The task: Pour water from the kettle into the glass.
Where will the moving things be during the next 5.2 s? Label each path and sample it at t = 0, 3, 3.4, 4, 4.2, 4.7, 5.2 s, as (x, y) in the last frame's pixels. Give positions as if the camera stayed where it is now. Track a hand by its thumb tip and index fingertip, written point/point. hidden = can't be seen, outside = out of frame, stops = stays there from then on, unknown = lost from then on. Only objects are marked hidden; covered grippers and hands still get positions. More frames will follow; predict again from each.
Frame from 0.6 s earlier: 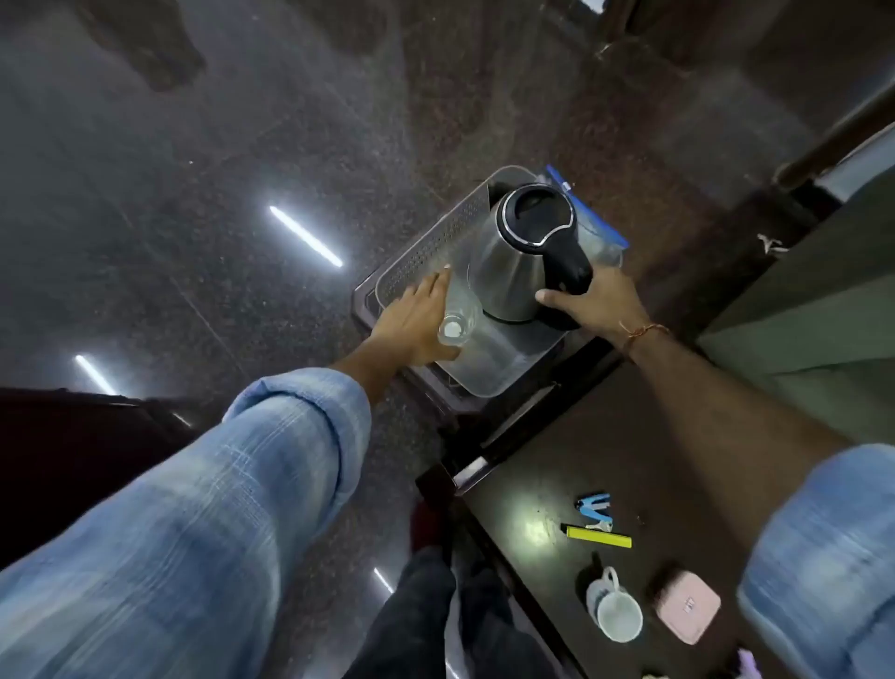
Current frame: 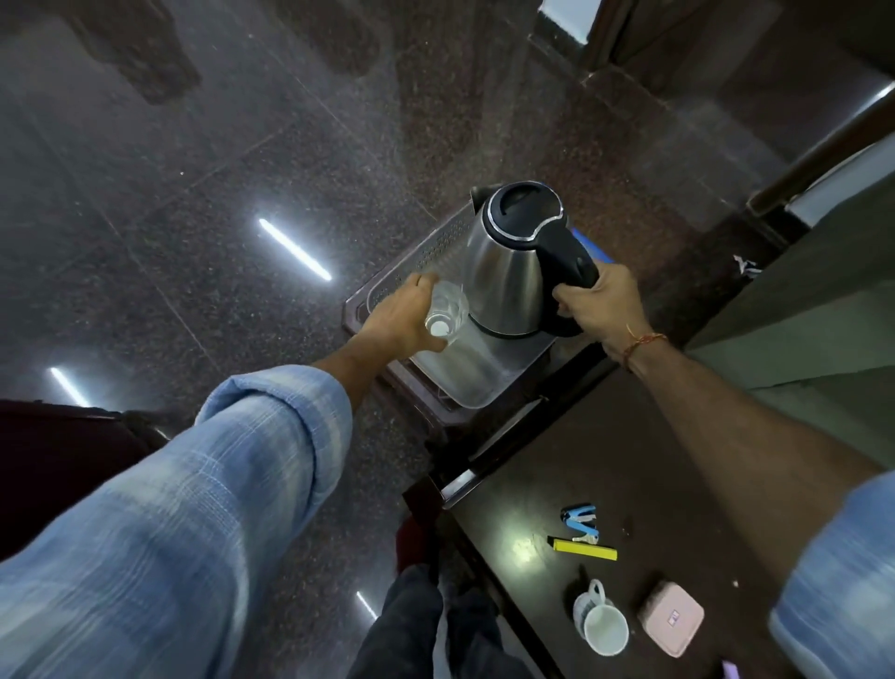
steel electric kettle: (517, 262) hidden hidden (761, 195) (706, 244) (577, 275) (504, 254)
clear drinking glass: (443, 312) (461, 289) (441, 286) (419, 276) (414, 274) (400, 274) (404, 341)
left hand: (446, 347)/(435, 275) (470, 313)/(486, 193) (458, 309)/(474, 186) (451, 309)/(450, 188) (448, 304)/(447, 182) (425, 313)/(402, 201) (414, 380)/(392, 279)

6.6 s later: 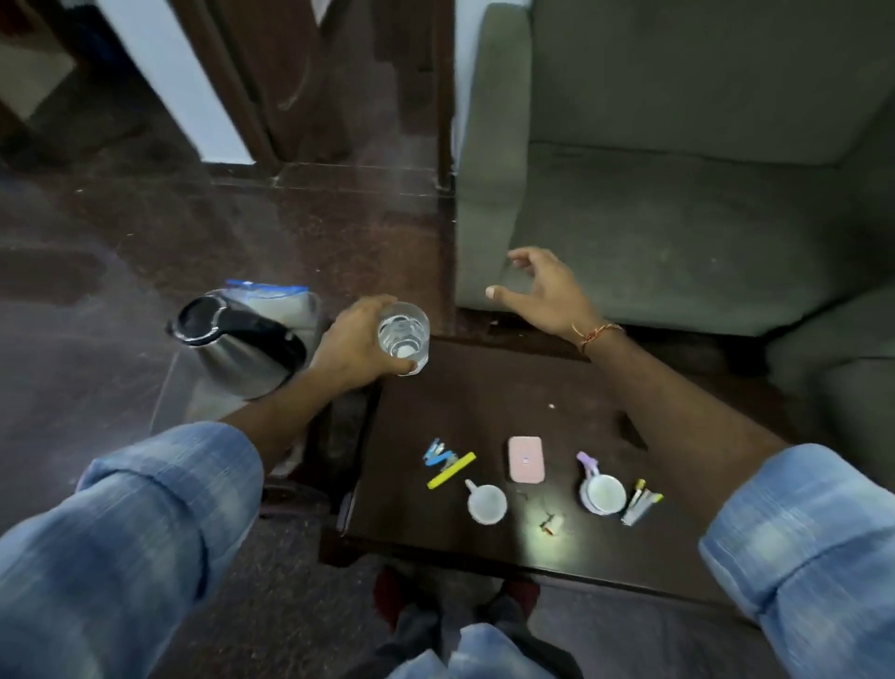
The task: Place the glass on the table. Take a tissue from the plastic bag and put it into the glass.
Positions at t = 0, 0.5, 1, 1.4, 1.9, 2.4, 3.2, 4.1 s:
clear drinking glass: (403, 337) (560, 366) (558, 389) (560, 397) stops
clear plastic bag with blue zip: (271, 304) (271, 304) (271, 304) (271, 304) (271, 304) (271, 304) (271, 304) (239, 290)
left hand: (415, 366)/(394, 302) (567, 397)/(553, 345) (564, 417)/(553, 372) (564, 423)/(554, 379) (567, 426)/(552, 361) (550, 356)/(524, 264) (182, 325)/(135, 259) (168, 282)/(159, 265)
right hand: (488, 288)/(509, 256) (659, 321)/(668, 309) (661, 382)/(658, 365) (666, 402)/(664, 383) (670, 399)/(671, 378) (650, 312)/(659, 284) (252, 264)/(252, 245) (246, 296)/(253, 294)

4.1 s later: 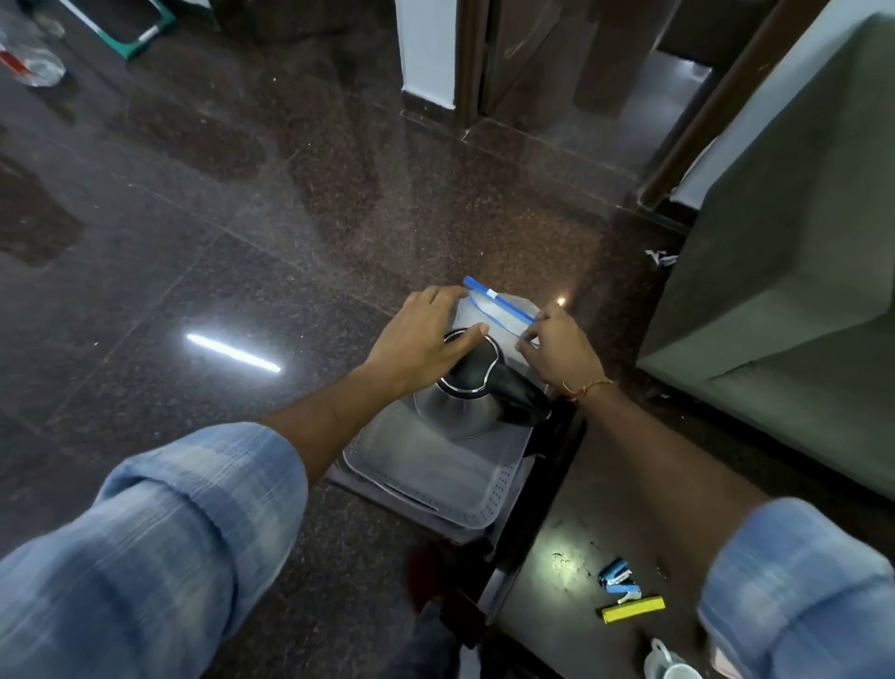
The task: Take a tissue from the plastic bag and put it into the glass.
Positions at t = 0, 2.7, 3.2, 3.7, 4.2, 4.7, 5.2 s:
clear plastic bag with blue zip: (498, 319) outside outside outside outside outside outside
left hand: (483, 327)/(465, 290) outside outside outside outside (794, 623)/(820, 652) (891, 654)/outside

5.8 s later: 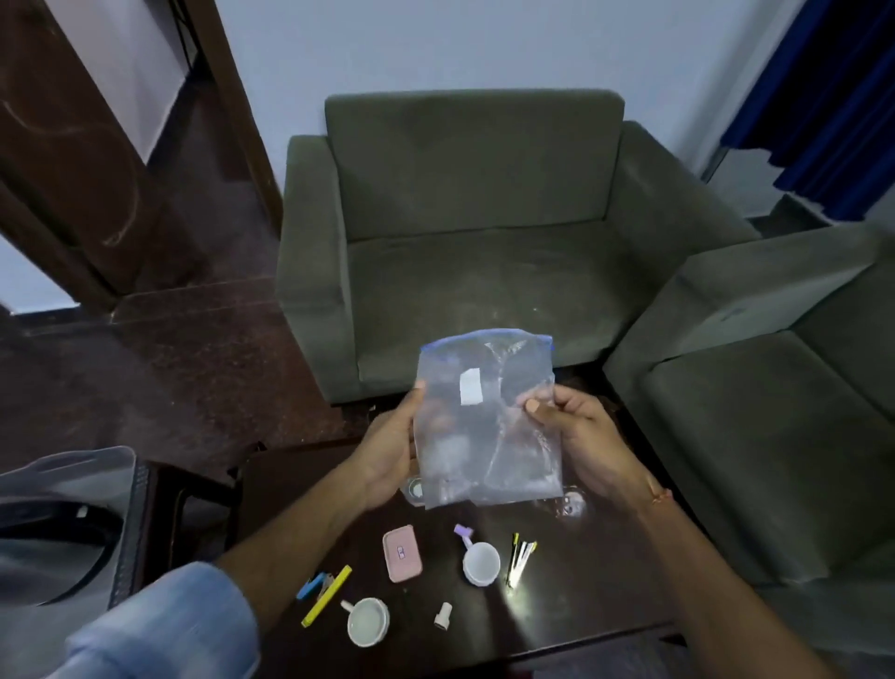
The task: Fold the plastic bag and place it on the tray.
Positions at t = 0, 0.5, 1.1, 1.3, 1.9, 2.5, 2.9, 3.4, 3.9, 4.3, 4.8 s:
clear plastic bag with blue zip: (487, 417) (534, 428) (604, 436) (635, 467) (615, 491) (605, 493) stops
left hand: (429, 384)/(454, 407) (483, 409)/(454, 364) (565, 399)/(540, 365) (611, 458)/(616, 424) (592, 466)/(621, 459) (580, 479)/(616, 466) (585, 482)/(618, 462) (525, 509)/(542, 476) (428, 583)/(435, 515) (432, 611)/(432, 542) (400, 641)/(386, 563)
right hand: (526, 405)/(517, 405) (591, 408)/(590, 407) (626, 445)/(660, 416) (659, 476)/(706, 466) (614, 535)/(641, 515) (597, 520)/(617, 500) (595, 521)/(618, 491) (537, 521)/(566, 487) (515, 540)/(556, 503) (505, 563)/(542, 515) (478, 584)/(504, 529)

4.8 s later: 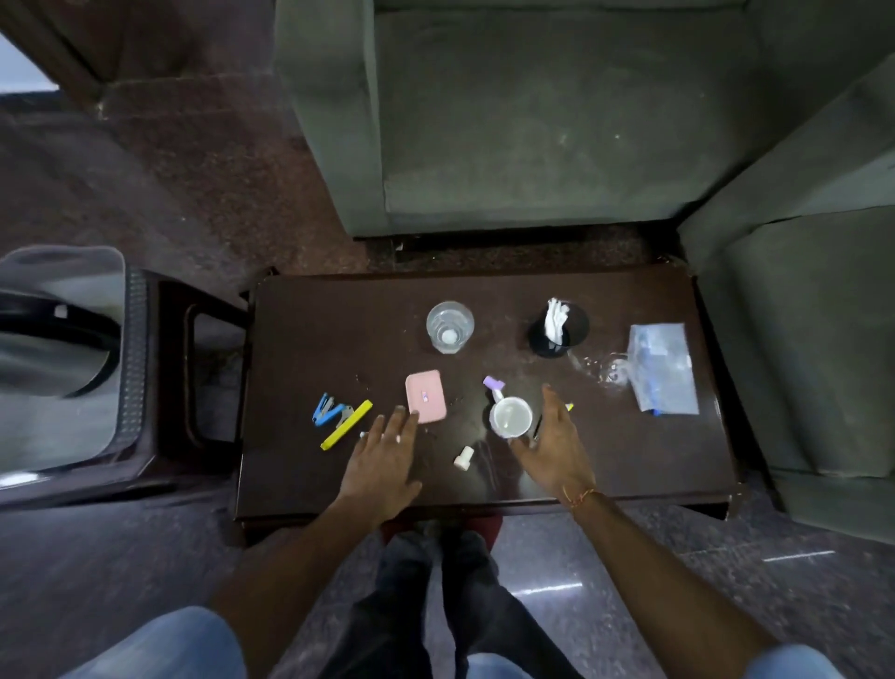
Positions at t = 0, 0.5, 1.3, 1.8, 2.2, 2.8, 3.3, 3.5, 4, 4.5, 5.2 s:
white mug: (390, 455) (393, 453) outside outside (23, 427) stops
white mug: (510, 417) (503, 415) (4, 424) (30, 418) (61, 426) hidden hidden hidden hidden hidden hidden
left hand: (420, 480)/(410, 407) (396, 475)/(391, 433) outside outside (4, 437)/outside (18, 423)/outside (452, 386)/(443, 344) (613, 383)/(611, 335) (697, 381)/(692, 350) (659, 388)/(659, 365) (629, 377)/(646, 348)
right hand: (510, 441)/(547, 390) (490, 431)/(510, 409) (6, 456)/outside (41, 429)/(24, 400) (79, 428)/(61, 407) (81, 419)/(109, 350) (522, 418)/(572, 361) (681, 428)/(743, 391) (733, 399)/(750, 418) (680, 399)/(689, 407) (675, 386)/(675, 384)

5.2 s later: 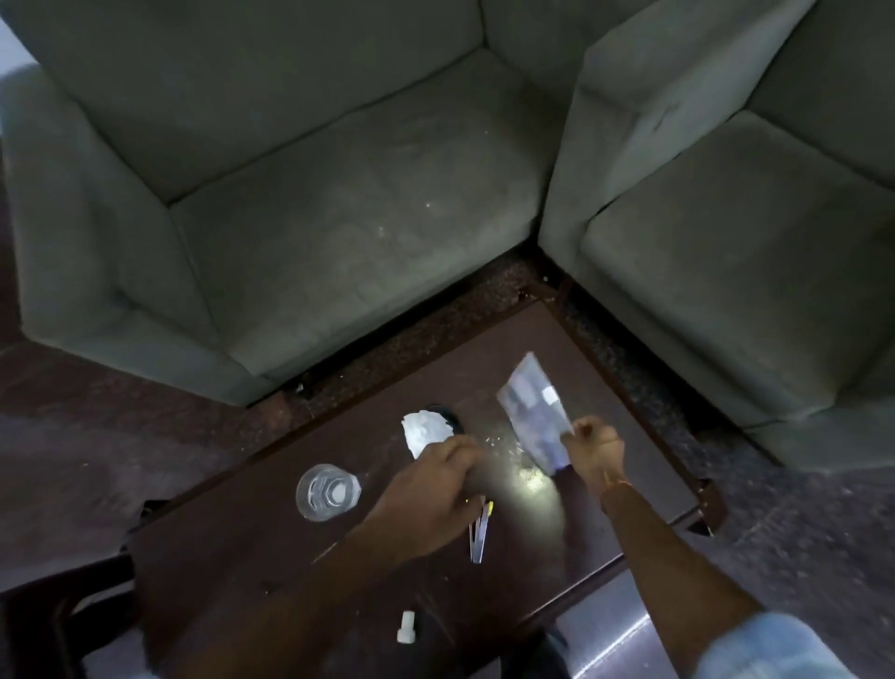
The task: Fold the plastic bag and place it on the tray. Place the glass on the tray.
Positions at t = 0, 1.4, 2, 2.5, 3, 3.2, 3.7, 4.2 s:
clear plastic bag with blue zip: (536, 413) outside outside outside stops
left hand: (481, 497)/(490, 449) outside outside outside outside outside outside/(199, 655) (341, 644)/(302, 563)
right hand: (570, 439)/(570, 435) outside outside outside outside outside/(99, 601) (310, 674)/(345, 595) (385, 561)/(389, 547)

